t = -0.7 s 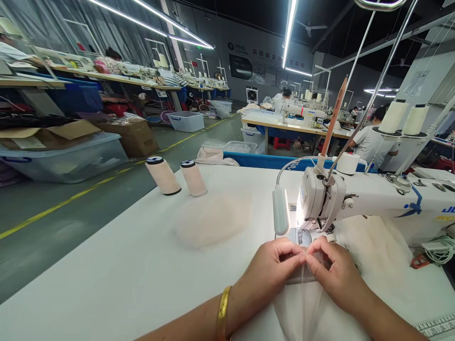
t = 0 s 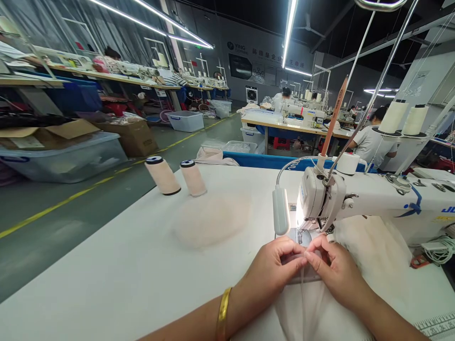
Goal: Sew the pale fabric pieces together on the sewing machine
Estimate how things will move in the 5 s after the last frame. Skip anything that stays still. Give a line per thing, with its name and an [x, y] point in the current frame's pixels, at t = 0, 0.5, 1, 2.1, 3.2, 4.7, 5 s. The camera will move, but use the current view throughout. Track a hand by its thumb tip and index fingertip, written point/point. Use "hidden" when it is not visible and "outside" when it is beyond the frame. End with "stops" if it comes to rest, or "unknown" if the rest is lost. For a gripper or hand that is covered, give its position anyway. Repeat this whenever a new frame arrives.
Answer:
left hand: [310, 257]/[310, 263] [308, 256]/[304, 264] [308, 255]/[307, 265] [307, 256]/[302, 263] [308, 263]/[296, 268] [306, 255]/[305, 262] [306, 258]/[305, 264]
right hand: [308, 253]/[309, 260] [309, 252]/[308, 257] [309, 251]/[306, 252] [309, 253]/[310, 262] [309, 258]/[312, 269] [309, 254]/[311, 265] [308, 254]/[311, 263]

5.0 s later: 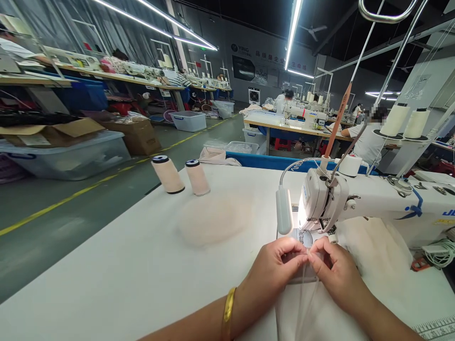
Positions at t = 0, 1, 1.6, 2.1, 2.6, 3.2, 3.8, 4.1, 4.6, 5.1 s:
sheer pale fabric piece: [304, 294] [307, 294] [306, 295] [307, 300] [307, 301] [306, 298] [308, 304] [308, 299] [306, 292] [306, 285]
left hand: [308, 258]/[307, 264] [310, 259]/[304, 270] [310, 258]/[304, 265] [310, 265]/[298, 265] [310, 266]/[300, 266] [315, 262]/[308, 269] [303, 268]/[295, 275] [303, 262]/[298, 277] [298, 259]/[298, 273] [295, 260]/[299, 263]
right hand: [310, 255]/[312, 264] [312, 251]/[311, 254] [311, 256]/[314, 267] [311, 260]/[314, 270] [311, 260]/[316, 271] [306, 263]/[306, 258] [307, 257]/[309, 266] [308, 251]/[310, 262] [315, 253]/[304, 250] [316, 250]/[304, 249]

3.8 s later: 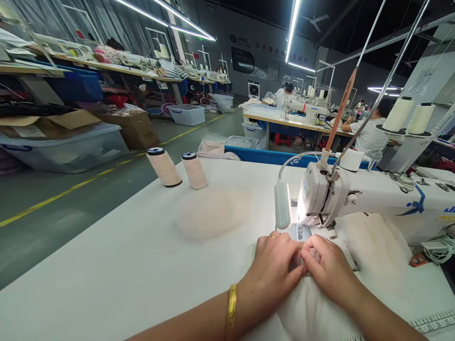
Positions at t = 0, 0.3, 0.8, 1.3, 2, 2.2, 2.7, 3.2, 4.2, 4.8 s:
sheer pale fabric piece: [306, 298] [306, 293] [304, 286] [304, 279] [300, 278] [304, 256] [306, 243] [302, 263] [302, 243] [301, 254]
left hand: [302, 263]/[293, 269] [302, 257]/[297, 271] [296, 254]/[296, 267] [294, 255]/[298, 257] [286, 286]/[289, 283] [285, 256]/[289, 265] [299, 248]/[293, 257] [294, 270]/[297, 287] [292, 242]/[302, 251] [289, 265]/[293, 280]
right hand: [306, 252]/[308, 261] [307, 247]/[309, 257] [314, 249]/[303, 245] [315, 245]/[303, 244] [308, 304]/[306, 278] [315, 259]/[308, 264] [318, 239]/[317, 254] [307, 274]/[316, 284] [312, 244]/[305, 249] [303, 274]/[313, 279]

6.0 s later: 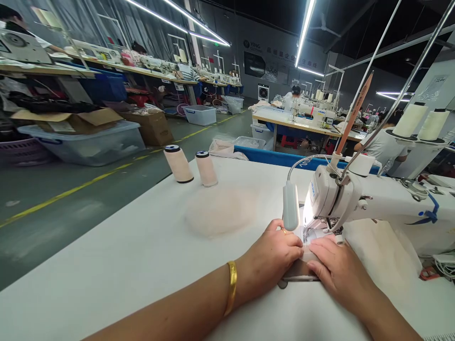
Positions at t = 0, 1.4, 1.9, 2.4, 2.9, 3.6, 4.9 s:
sheer pale fabric piece: [308, 249] [305, 266] [308, 265] [307, 257] [306, 252] [307, 245] [304, 233]
left hand: [297, 253]/[297, 265] [294, 260]/[290, 275] [298, 261]/[295, 277] [290, 264]/[297, 277] [293, 261]/[294, 273] [297, 254]/[298, 269] unknown
right hand: [312, 259]/[307, 261] [322, 264]/[316, 276] [329, 262]/[319, 270] [327, 262]/[308, 262] [323, 265]/[311, 271] [311, 255]/[311, 269] [308, 247]/[305, 244]

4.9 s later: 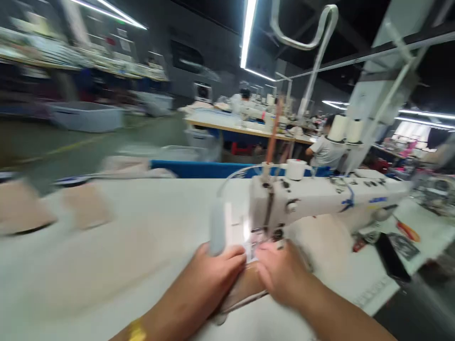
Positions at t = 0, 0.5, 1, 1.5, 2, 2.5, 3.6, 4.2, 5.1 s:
sheer pale fabric piece: [251, 252] [240, 272] [223, 303] [221, 313] [243, 304] [247, 311] [248, 311] [247, 312] [245, 314]

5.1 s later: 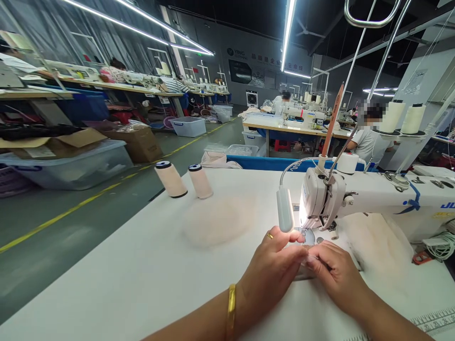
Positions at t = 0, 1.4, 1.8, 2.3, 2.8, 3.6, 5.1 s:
sheer pale fabric piece: [306, 282] [312, 293] [312, 288] [312, 283] [313, 277] [307, 261] [306, 256]
left hand: [296, 251]/[305, 260] [296, 272]/[298, 271] [303, 266]/[301, 278] [301, 270]/[305, 264] [303, 267]/[306, 259] [289, 272]/[302, 266] [298, 256]/[302, 266]
right hand: [309, 255]/[310, 272] [311, 259]/[316, 264] [317, 252]/[318, 261] [314, 251]/[309, 261] [316, 248]/[305, 250] [314, 264]/[317, 275] [311, 272]/[307, 271]

